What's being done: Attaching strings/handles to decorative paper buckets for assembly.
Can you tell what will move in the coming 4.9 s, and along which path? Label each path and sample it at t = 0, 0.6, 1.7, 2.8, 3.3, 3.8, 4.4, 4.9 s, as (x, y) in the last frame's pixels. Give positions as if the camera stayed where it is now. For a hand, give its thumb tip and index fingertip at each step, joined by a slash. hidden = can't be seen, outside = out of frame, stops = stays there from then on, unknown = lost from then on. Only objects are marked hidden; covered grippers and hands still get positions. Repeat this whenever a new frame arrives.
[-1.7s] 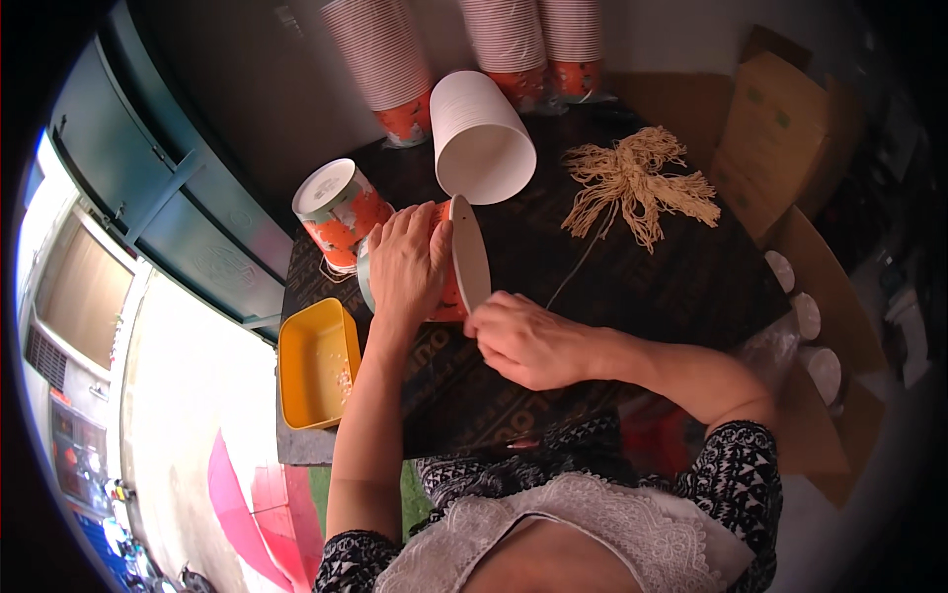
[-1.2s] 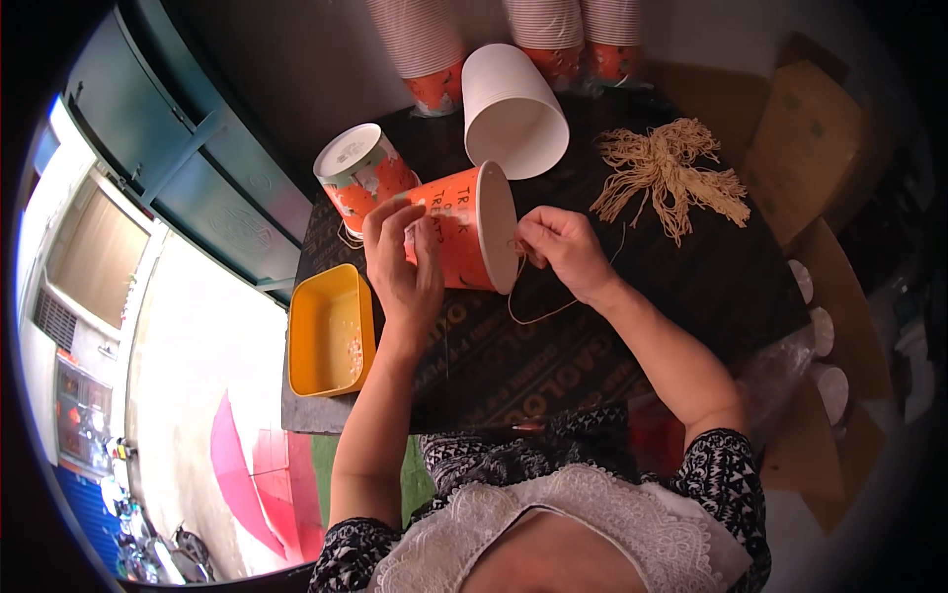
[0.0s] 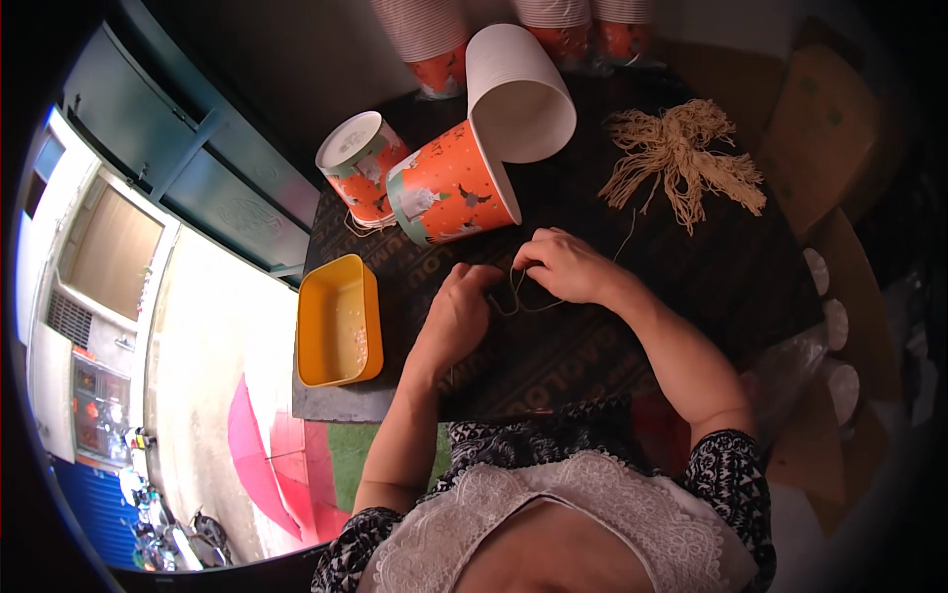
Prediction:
orange Halloween paper bucket: (452, 187) (452, 187) (462, 197) (442, 270) (443, 264) (444, 259) stops
single piece of beige twine: (548, 307) (601, 280) (558, 307) (611, 282) stops
left hand: (483, 297)/(493, 276) (488, 293)/(478, 284) (459, 238)/(462, 226) (435, 335)/(428, 331) (456, 303)/(465, 293) (472, 309)/(490, 290) (479, 308)/(498, 290) (481, 300)/(482, 293)
right hand: (530, 267)/(524, 263) (493, 274)/(486, 270) (543, 208)/(543, 216) (531, 306)/(540, 314) (523, 315)/(533, 321) (519, 312)/(529, 318) (510, 310)/(518, 315) (516, 287)/(520, 302)

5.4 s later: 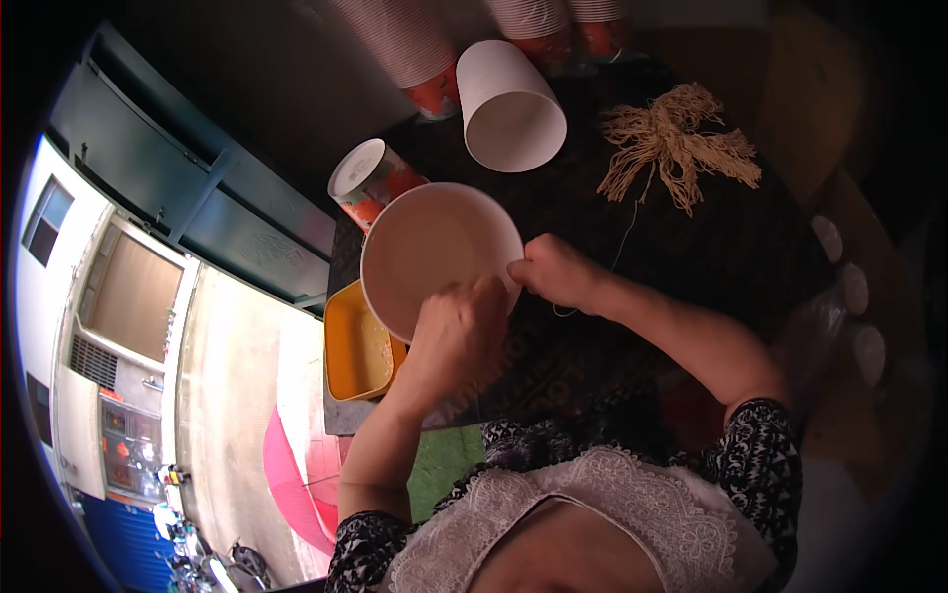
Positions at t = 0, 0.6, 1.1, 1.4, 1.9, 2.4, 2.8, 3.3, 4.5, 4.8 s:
orange Halloween paper bucket: (441, 264) (458, 224) stops
single piece of beige twine: (570, 313) (577, 298) (581, 300) (582, 299) (589, 286) (506, 265) (533, 302) stops
left hand: (497, 304)/(493, 306) (504, 254)/(504, 259) (510, 244)/(513, 243) (507, 239)/(514, 248) (515, 249)/(517, 253) (516, 246)/(514, 244) (508, 240)/(507, 242) (511, 243)/(507, 241) stops
right hand: (512, 269)/(520, 282) (521, 239)/(535, 241) (533, 247)/(537, 252) (530, 251)/(537, 255) (523, 235)/(525, 242) (504, 282)/(508, 282) (516, 241)/(512, 239) (522, 238)/(512, 225) stops

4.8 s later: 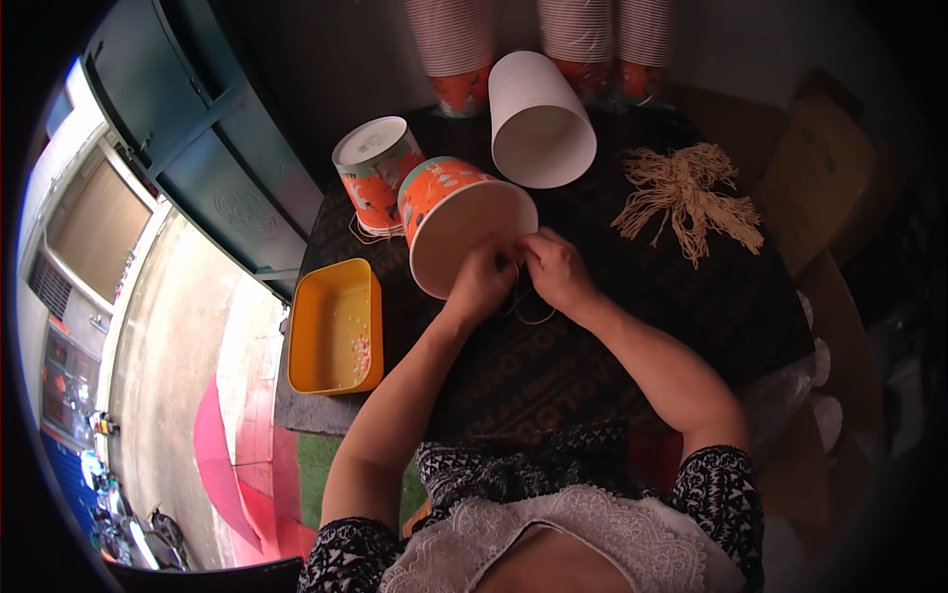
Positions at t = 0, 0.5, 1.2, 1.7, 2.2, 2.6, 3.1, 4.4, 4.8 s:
single piece of beige twine: (530, 322) (531, 322) (533, 322) (529, 318) (526, 309) (528, 306) (510, 306) (589, 238) (585, 240)
left hand: (512, 263)/(512, 254) (510, 260)/(509, 248) (516, 259)/(508, 251) (505, 255)/(501, 254) (504, 254)/(502, 254) (510, 255)/(510, 259) (504, 245)/(504, 257) stops
right hand: (530, 250)/(520, 244) (530, 251)/(518, 238) (534, 254)/(524, 246) (536, 262)/(530, 257) (540, 271)/(528, 263) (535, 274)/(522, 265) (520, 296)/(532, 286) (544, 256)/(533, 248) (536, 265)/(529, 253)

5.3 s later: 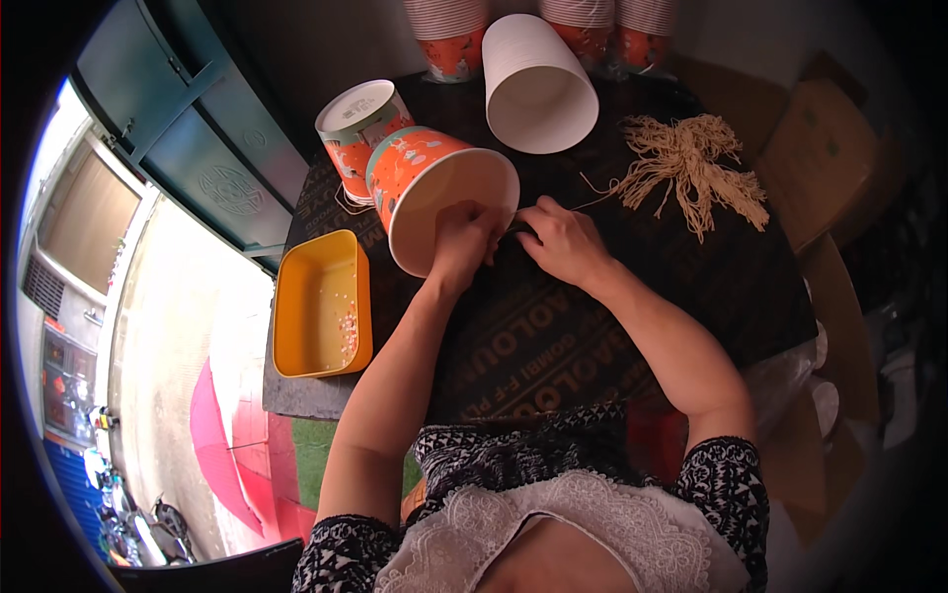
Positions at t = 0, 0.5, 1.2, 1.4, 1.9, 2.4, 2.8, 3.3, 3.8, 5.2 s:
left hand: (498, 216)/(500, 228) (493, 215)/(497, 228) (498, 227)/(496, 227) (501, 235)/(502, 237) (507, 239)/(510, 236) (507, 239)/(511, 235) (508, 239)/(512, 235) (509, 234)/(512, 233) (504, 235)/(511, 233) (502, 231)/(501, 237)

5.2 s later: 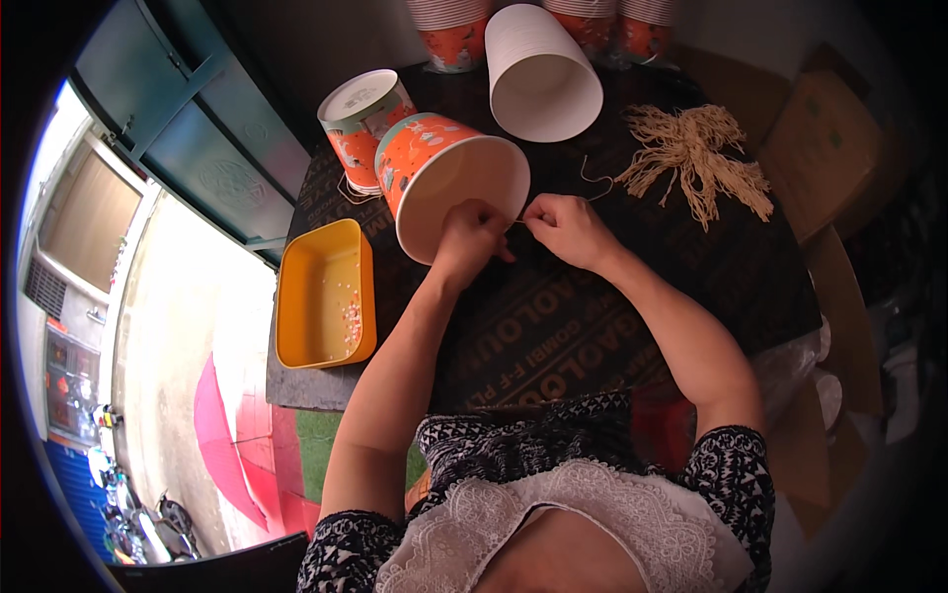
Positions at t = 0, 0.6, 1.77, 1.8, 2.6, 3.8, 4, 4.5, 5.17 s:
orange Halloween paper bucket: (450, 185) (451, 185) (504, 190) (505, 201) (404, 241) (358, 270) (363, 269) (374, 269) (394, 278)
single piece of beige twine: (591, 199) (587, 203) (568, 174) (564, 177) (513, 295) (478, 395) (485, 397) (496, 414) (385, 359)
left hand: (508, 219)/(506, 225) (490, 213)/(496, 225) (517, 297)/(506, 284) (504, 298)/(487, 282) (406, 299)/(433, 288) (398, 332)/(420, 329) (403, 332)/(424, 328) (416, 333)/(446, 343) (430, 340)/(435, 409)
right hand: (532, 219)/(528, 218) (542, 231)/(530, 232) (568, 171)/(581, 180) (568, 172)/(579, 179) (551, 331)/(546, 321) (585, 324)/(556, 334) (554, 332)/(540, 320) (528, 352)/(522, 329) (498, 386)/(496, 346)

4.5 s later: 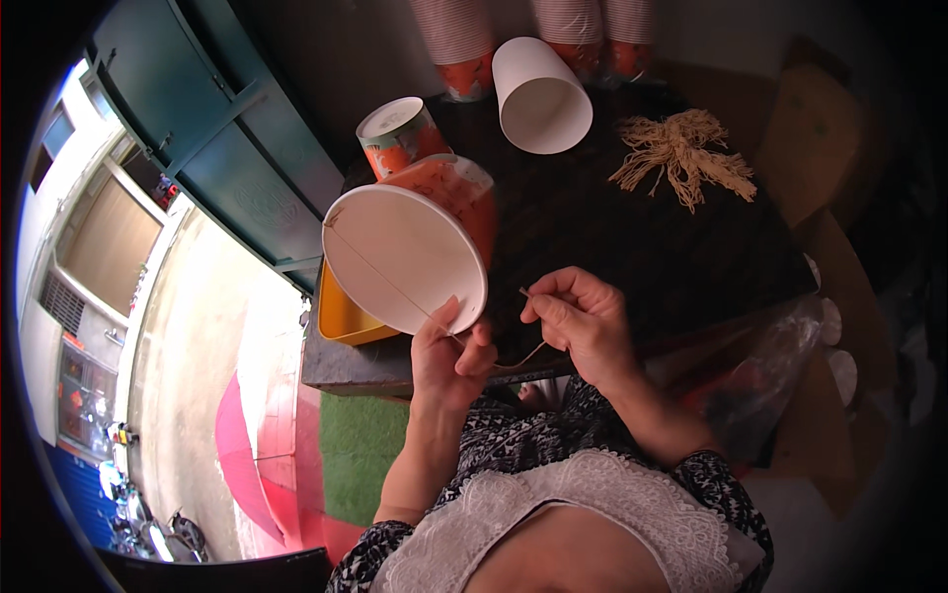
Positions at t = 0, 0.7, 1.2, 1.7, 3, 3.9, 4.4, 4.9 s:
orange Halloween paper bucket: (412, 245) (429, 249) (431, 249) (433, 249) (448, 246) (449, 215) (461, 211) (467, 204)
single piece of beige twine: (515, 363) (421, 310) (422, 315) (423, 315) (439, 295) (526, 296) (525, 286) (526, 287)
left hand: (445, 300)/(471, 306) (458, 303)/(462, 360) (459, 306)/(461, 368) (461, 306)/(462, 367) (469, 293)/(492, 300) (503, 242)/(495, 241) (507, 239)/(503, 238) (517, 236)/(512, 235)
right hand: (539, 300)/(533, 284) (515, 325)/(512, 287) (509, 326)/(507, 295) (508, 325)/(506, 294) (514, 287)/(525, 251) (513, 231)/(520, 201) (520, 227)/(524, 198) (526, 224)/(527, 195)

